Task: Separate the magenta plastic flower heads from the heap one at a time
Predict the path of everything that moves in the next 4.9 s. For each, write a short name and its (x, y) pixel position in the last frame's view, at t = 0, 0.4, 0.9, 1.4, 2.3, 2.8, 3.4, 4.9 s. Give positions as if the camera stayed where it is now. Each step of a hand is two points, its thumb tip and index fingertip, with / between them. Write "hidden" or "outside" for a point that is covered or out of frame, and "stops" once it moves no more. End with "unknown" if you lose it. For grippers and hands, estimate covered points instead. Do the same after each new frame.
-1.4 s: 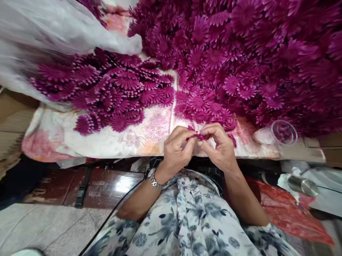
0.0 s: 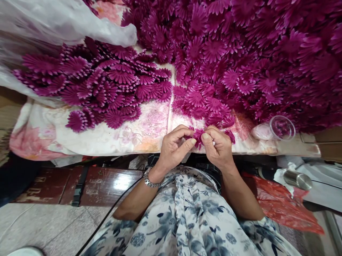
stack of magenta flower heads: hidden hidden hidden hidden hidden (62, 78) (150, 107) hidden
magenta plastic flower head: (200, 136) (201, 134) (233, 119) hidden hidden hidden hidden hidden
magenta plastic flower head: (194, 135) (193, 138) (209, 103) hidden hidden hidden hidden hidden
left hand: (197, 140)/(197, 139) (192, 136)/(191, 138) (203, 105)/(208, 90) (215, 140)/(220, 135) (95, 88)/(98, 82) (65, 71)/(77, 76) (134, 111)/(134, 113) (161, 90)/(165, 85)
right hand: (203, 135)/(205, 144) (211, 131)/(204, 132) (240, 126)/(244, 110) (232, 117)/(227, 107) (223, 127)/(220, 114) (227, 123)/(226, 120) (211, 130)/(207, 123) (155, 110)/(151, 82)

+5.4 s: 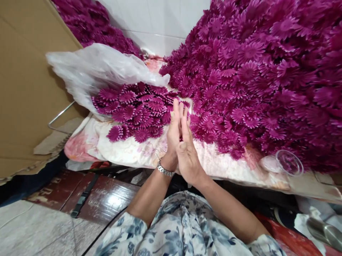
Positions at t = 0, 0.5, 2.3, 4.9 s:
left hand: (185, 120)/(191, 113) (178, 121)/(185, 111) (176, 125)/(186, 119) (179, 132)/(191, 123)
right hand: (184, 133)/(184, 107) (186, 125)/(182, 107) (181, 121)/(181, 103) (186, 134)/(175, 117)

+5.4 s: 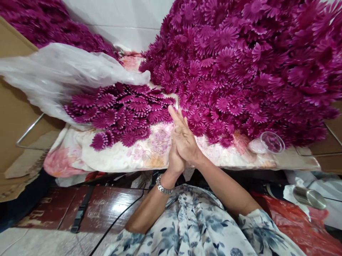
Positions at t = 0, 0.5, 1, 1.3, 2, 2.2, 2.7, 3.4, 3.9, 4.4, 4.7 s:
stack of magenta flower heads: hidden hidden (186, 145) (200, 144) (203, 141) (203, 141) (203, 141) (203, 141) (203, 141) (192, 149) (191, 145)
left hand: (170, 131)/(182, 121) (184, 133)/(193, 131) (184, 133)/(192, 131) (184, 134)/(187, 129) (200, 138)/(203, 138) (200, 139)/(203, 138) (184, 128)/(208, 129) (157, 144)/(173, 120) (153, 127)/(166, 119) (190, 137)/(194, 135) (188, 138)/(190, 133)
right hand: (173, 133)/(168, 110) (179, 140)/(169, 110) (192, 151)/(191, 140) (199, 149)/(200, 142) (253, 147)/(259, 149) (256, 147)/(262, 149) (199, 170)/(196, 159) (155, 155)/(157, 121) (197, 150)/(200, 136) (197, 154)/(190, 142) (191, 139)/(186, 125)

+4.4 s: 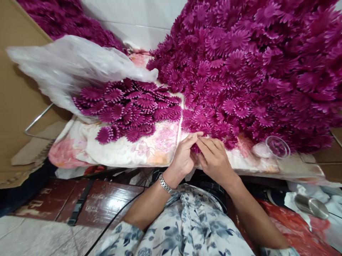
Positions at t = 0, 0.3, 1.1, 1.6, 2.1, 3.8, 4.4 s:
stack of magenta flower heads: (196, 149) (195, 144) (191, 143) (188, 142) hidden hidden (185, 149)
left hand: (196, 135)/(200, 133) (195, 136)/(197, 131) (187, 136)/(189, 144) (179, 136)/(184, 122) (186, 141)/(182, 122) (176, 131)/(192, 125) (188, 135)/(192, 137)
right hand: (202, 153)/(196, 140) (199, 137)/(194, 123) (182, 145)/(180, 122) (185, 143)/(183, 121) (193, 137)/(190, 120) (174, 150)/(174, 109) (180, 150)/(178, 119)

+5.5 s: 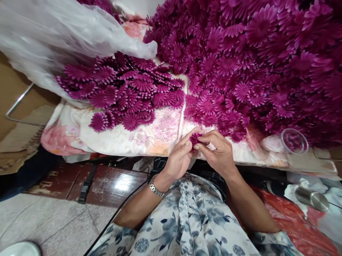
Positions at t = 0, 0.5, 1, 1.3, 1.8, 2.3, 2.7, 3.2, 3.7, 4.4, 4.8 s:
stack of magenta flower heads: (196, 140) (192, 143) (190, 142) (189, 141) (191, 142) (193, 144) (192, 142) (191, 147) (185, 117) (186, 131) (183, 133)
magenta plastic flower head: hidden hidden hidden hidden hidden hidden (208, 143) (212, 142) (224, 104) hidden hidden
left hand: (192, 139)/(199, 130) (194, 144)/(195, 132) (192, 142)/(193, 132) (192, 141)/(192, 131) (195, 143)/(193, 138) (197, 145)/(197, 137) (195, 144)/(194, 137) (205, 146)/(204, 145) (193, 109)/(192, 112) (183, 125)/(187, 122) (184, 133)/(185, 127)
right hand: (196, 144)/(197, 143) (201, 142)/(195, 141) (199, 145)/(195, 146) (193, 150)/(194, 143) (193, 155)/(198, 147) (205, 146)/(202, 143) (210, 143)/(211, 146) (208, 142)/(215, 146) (226, 104)/(228, 107) (197, 134)/(194, 130) (184, 138)/(184, 136)

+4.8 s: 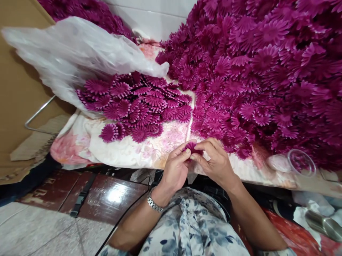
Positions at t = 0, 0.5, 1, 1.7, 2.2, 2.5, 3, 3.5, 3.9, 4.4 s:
left hand: (195, 150)/(195, 143) (195, 153)/(194, 143) (192, 146)/(194, 141) (191, 148)/(193, 141) (191, 148)/(192, 140) (191, 147)/(193, 141) (194, 145)/(195, 138) (193, 144)/(192, 135) (193, 146)/(191, 134) (189, 143)/(188, 134)
right hand: (194, 154)/(194, 152) (210, 136)/(210, 140) (191, 150)/(191, 149) (191, 150)/(192, 150) (223, 107)/(218, 107) (226, 107)/(222, 105) (193, 150)/(195, 152) (220, 104)/(218, 104) (191, 147)/(191, 150) (220, 114)/(219, 109)

